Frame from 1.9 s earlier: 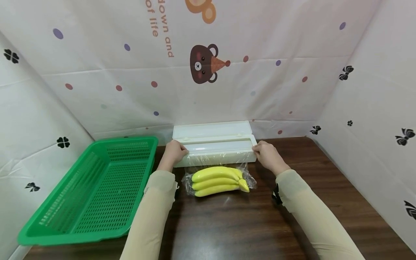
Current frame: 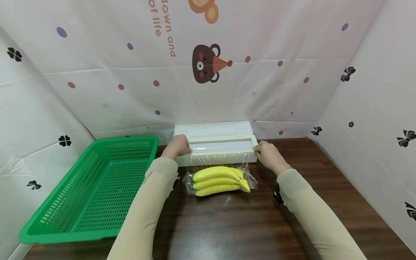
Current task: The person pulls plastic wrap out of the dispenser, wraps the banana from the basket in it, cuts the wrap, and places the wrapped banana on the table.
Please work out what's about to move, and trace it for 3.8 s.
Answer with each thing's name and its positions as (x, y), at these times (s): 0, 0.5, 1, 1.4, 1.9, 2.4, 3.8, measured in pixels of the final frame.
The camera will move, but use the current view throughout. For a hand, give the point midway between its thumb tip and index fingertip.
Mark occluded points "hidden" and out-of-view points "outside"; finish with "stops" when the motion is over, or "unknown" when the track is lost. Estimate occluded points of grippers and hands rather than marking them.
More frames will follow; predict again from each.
left hand: (189, 154) (189, 152) (190, 152) (190, 152) (191, 153) (192, 153) (207, 153)

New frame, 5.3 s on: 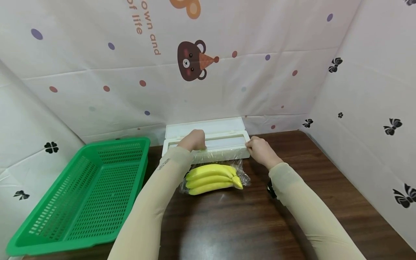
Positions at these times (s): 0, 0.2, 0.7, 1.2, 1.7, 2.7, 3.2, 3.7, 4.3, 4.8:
sheet of clear plastic wrap: (214, 161) (214, 161) (215, 160) (215, 161) (216, 161) (219, 162) (219, 161) (221, 161) stops
left hand: (204, 148) (205, 148) (206, 149) (207, 148) (209, 147) (218, 147) (217, 144) (220, 145) (224, 145) (225, 145)

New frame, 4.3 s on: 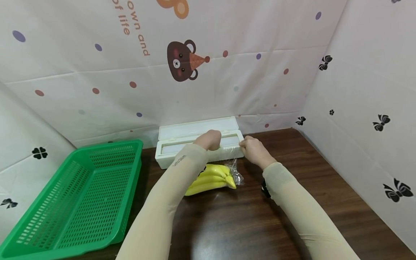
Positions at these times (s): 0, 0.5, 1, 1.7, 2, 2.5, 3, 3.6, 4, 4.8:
sheet of clear plastic wrap: (217, 162) (218, 162) (219, 162) (221, 162) (222, 162) (224, 163) (226, 163) (229, 164) (231, 164) (233, 165)
left hand: (218, 145) (219, 145) (219, 144) (222, 145) (223, 146) (225, 146) (229, 146) (230, 147) (233, 147) (239, 146)

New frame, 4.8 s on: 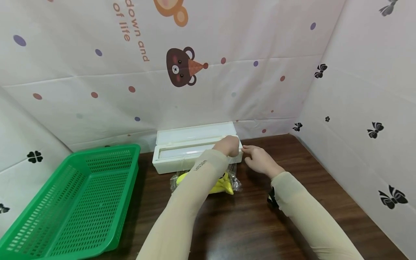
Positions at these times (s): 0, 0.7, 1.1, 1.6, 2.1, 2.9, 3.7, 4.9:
sheet of clear plastic wrap: (231, 170) (233, 174) (233, 174) (230, 169) (227, 168) (219, 168) (213, 167) (207, 167)
left hand: (236, 152) (242, 152) (239, 153) (235, 151) (231, 152) (220, 152) (209, 153) (193, 158)

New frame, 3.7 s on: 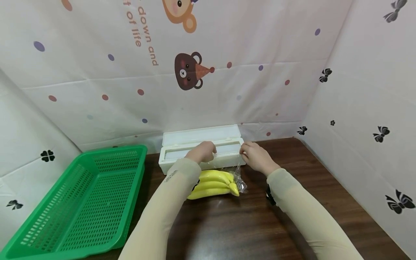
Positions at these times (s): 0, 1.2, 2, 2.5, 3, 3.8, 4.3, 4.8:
sheet of clear plastic wrap: (218, 168) (213, 168) (212, 168) (211, 169) (212, 169) (211, 170) (211, 172) (211, 177)
left hand: (215, 155) (198, 160) (189, 158) (183, 159) (181, 162) (179, 166) (178, 171) (179, 178)
right hand: (243, 156) (244, 156) (243, 156) (244, 157) (245, 158) (245, 160) (245, 164) (246, 169)

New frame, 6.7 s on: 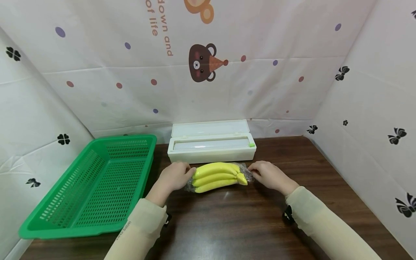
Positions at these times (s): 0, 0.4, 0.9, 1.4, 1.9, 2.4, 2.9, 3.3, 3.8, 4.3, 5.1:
left hand: (193, 175) (198, 172) (205, 171) (208, 180) (206, 179) (204, 177) (206, 177) (207, 177) (211, 179) (220, 186) (230, 191)
right hand: (251, 172) (250, 166) (239, 169) (234, 176) (235, 179) (235, 179) (235, 180) (234, 177) (233, 177) (233, 177) (232, 183)

